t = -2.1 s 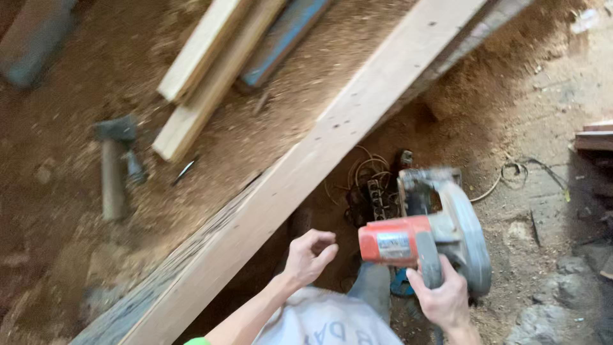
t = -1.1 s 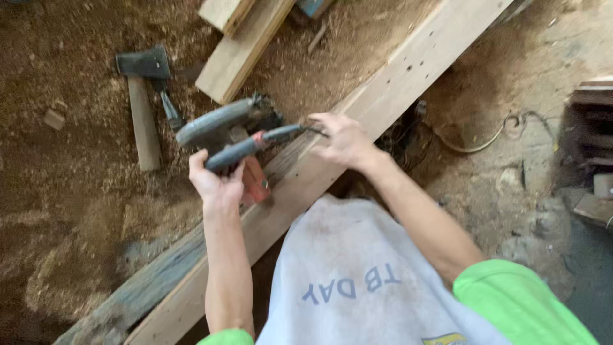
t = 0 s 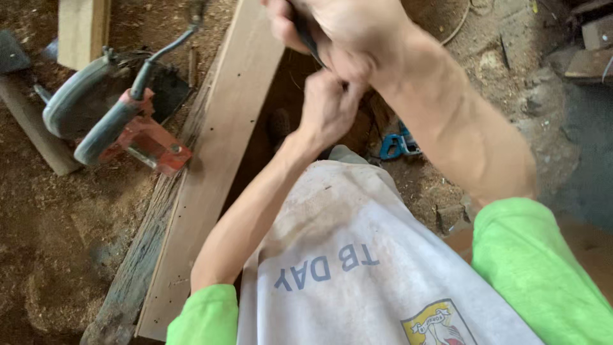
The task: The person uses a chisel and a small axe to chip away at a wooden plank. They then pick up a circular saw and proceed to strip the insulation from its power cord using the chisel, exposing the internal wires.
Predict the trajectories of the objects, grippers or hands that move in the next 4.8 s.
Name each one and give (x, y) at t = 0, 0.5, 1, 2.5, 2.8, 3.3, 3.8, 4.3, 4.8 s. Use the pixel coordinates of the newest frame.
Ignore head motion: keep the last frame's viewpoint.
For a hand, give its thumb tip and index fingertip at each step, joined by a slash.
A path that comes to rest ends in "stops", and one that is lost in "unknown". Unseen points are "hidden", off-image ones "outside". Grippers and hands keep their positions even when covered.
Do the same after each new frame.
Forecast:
dark grey power cord with plug: (311, 48) (263, 58) hidden (310, 83) (314, 49) (264, 52) (272, 85) (297, 110) (346, 95)
right hand: outside (345, 104)/(346, 96) unknown

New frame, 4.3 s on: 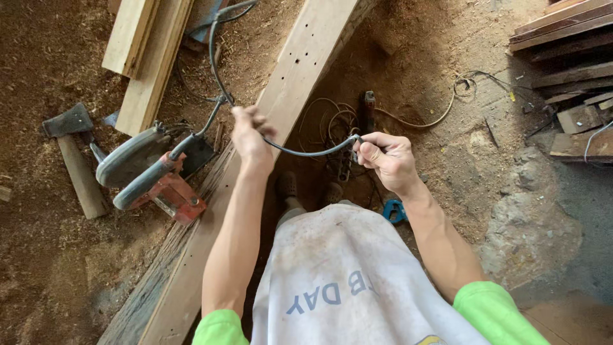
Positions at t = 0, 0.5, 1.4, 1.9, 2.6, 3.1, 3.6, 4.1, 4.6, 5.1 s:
dark grey power cord with plug: (311, 154) (351, 148) (368, 119) (338, 83) (387, 125) (393, 106) (462, 81) (433, 86) (386, 13) outside
white power strip: (343, 165) (343, 165) (343, 165) (343, 165) (357, 149) (364, 160) (333, 140) stops
left hand: (241, 109)/(259, 116) (338, 132)/(337, 136) (355, 140)/(367, 136) (360, 96)/(369, 105) (345, 127)/(316, 121) (353, 138)/(349, 153) (382, 138)/(381, 137) (360, 146)/(347, 112) (334, 136)/(329, 126) (184, 165)/(192, 164)
right hand: (364, 146)/(356, 148) (373, 162)/(364, 164) (396, 152)/(387, 161) (396, 81)/(362, 80) (429, 70)/(412, 93) (412, 140)/(413, 163) (556, 154)/(517, 166) outside unknown

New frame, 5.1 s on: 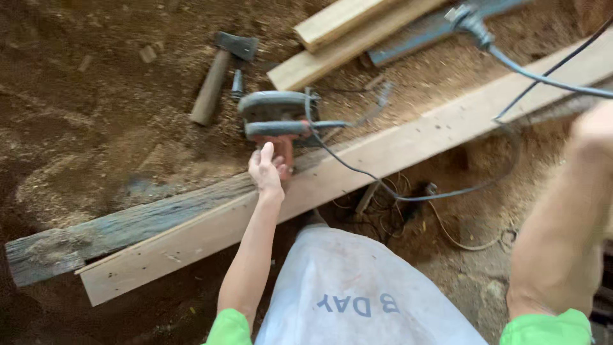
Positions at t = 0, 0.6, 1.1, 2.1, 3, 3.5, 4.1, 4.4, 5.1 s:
red and grey circular saw: (276, 125) (251, 121) (178, 94) (131, 131) (119, 150) stops
dark grey power cord with plug: (508, 120) (360, 91) (359, 94) (271, 159) (291, 170) (306, 158) (304, 158) (327, 135) (331, 149)
long pale wooden plank with holes: (345, 168) (345, 168) (345, 168) (345, 168) (317, 175) (310, 174) (300, 168) (306, 166) (325, 175)
left hand: (270, 145)/(271, 148) (252, 138)/(254, 138) (146, 107)/(151, 115) (111, 139)/(120, 142) (191, 189)/(174, 193) (229, 240)/(233, 200) (257, 216)/(246, 169) (287, 207)/(273, 163) (286, 217)/(277, 175)
right hand: (551, 51)/(550, 53) (299, 145)/(297, 126) (420, 123)/(414, 120) (277, 165)/(271, 159) (290, 190)/(299, 176) (308, 170)/(310, 163) (308, 163)/(313, 159) (329, 141)/(336, 134) (329, 161)/(334, 155)

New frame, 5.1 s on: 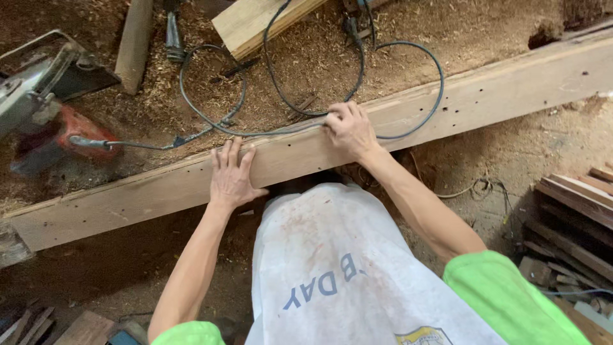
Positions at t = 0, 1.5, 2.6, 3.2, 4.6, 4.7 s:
dark grey power cord with plug: (326, 122) (312, 185) (325, 181) (311, 175) (314, 169) (319, 170)
long pale wooden plank with holes: (316, 147) (304, 143) stops
left hand: (270, 193)/(257, 148) (311, 186)/(295, 169) (317, 188)/(315, 182) (304, 186)/(299, 174) (310, 176)/(305, 171) (313, 173)/(312, 172)
right hand: (321, 130)/(327, 123) (317, 174)/(300, 160) (329, 170)/(325, 164) (319, 157)/(322, 171) (322, 174)/(320, 163) (325, 175)/(324, 167)

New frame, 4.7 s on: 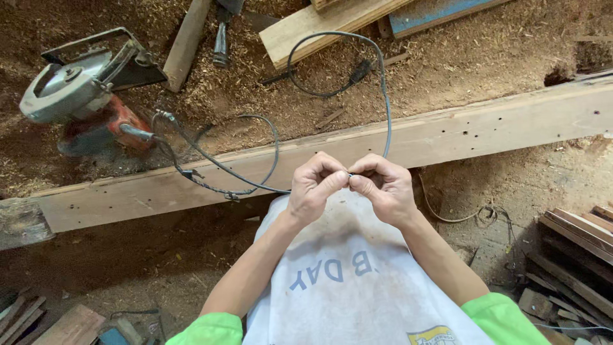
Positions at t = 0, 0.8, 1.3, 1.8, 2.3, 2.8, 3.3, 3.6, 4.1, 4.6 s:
dark grey power cord with plug: (349, 175) (309, 151) (295, 156) (312, 150) (339, 156) (349, 162) (365, 162) (373, 164) (372, 157) (352, 143)
wide metal chisel: (221, 40) (221, 40) (221, 40) (284, 45) (397, 149) (397, 139) (377, 128) (386, 124) (394, 120) (404, 149)
left hand: (344, 177)/(342, 176) (315, 153)/(315, 149) (310, 157)/(314, 151) (311, 162)/(310, 156) (334, 163)/(334, 157) (343, 163)/(341, 163) (350, 164)/(357, 163) (356, 169)/(363, 165) (358, 164)/(360, 156) (346, 153)/(347, 146)
right hand: (354, 181)/(353, 174) (320, 152)/(319, 145) (210, 76)/(211, 55) (295, 56)/(286, 51) (386, 184)/(400, 164) (380, 174)/(389, 163) (360, 165)/(365, 158) (366, 165)/(372, 158) (374, 161)/(382, 154) (391, 179)/(404, 159)

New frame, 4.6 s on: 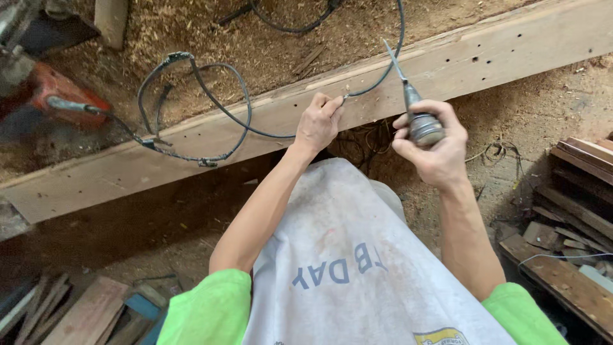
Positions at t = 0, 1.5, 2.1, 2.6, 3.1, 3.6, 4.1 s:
dark grey power cord with plug: (346, 96) (349, 93) (317, 147) (317, 147) (317, 147) (321, 90) (342, 122)
wide metal chisel: (410, 96) (375, 106) (366, 88) (364, 77) (361, 65) (447, 110) (357, 167)
left hand: (341, 109)/(341, 100) (352, 110)/(348, 94) (371, 98)/(376, 68) (368, 92)/(366, 79) (360, 93)/(352, 74) (328, 109)/(332, 97) (331, 138)/(338, 111)
right hand: (395, 137)/(410, 109) (356, 106)/(369, 97) (345, 102)/(369, 60) (313, 48)/(327, 43) (351, 61)/(370, 51) (450, 144)/(450, 123) (355, 181)/(348, 181)

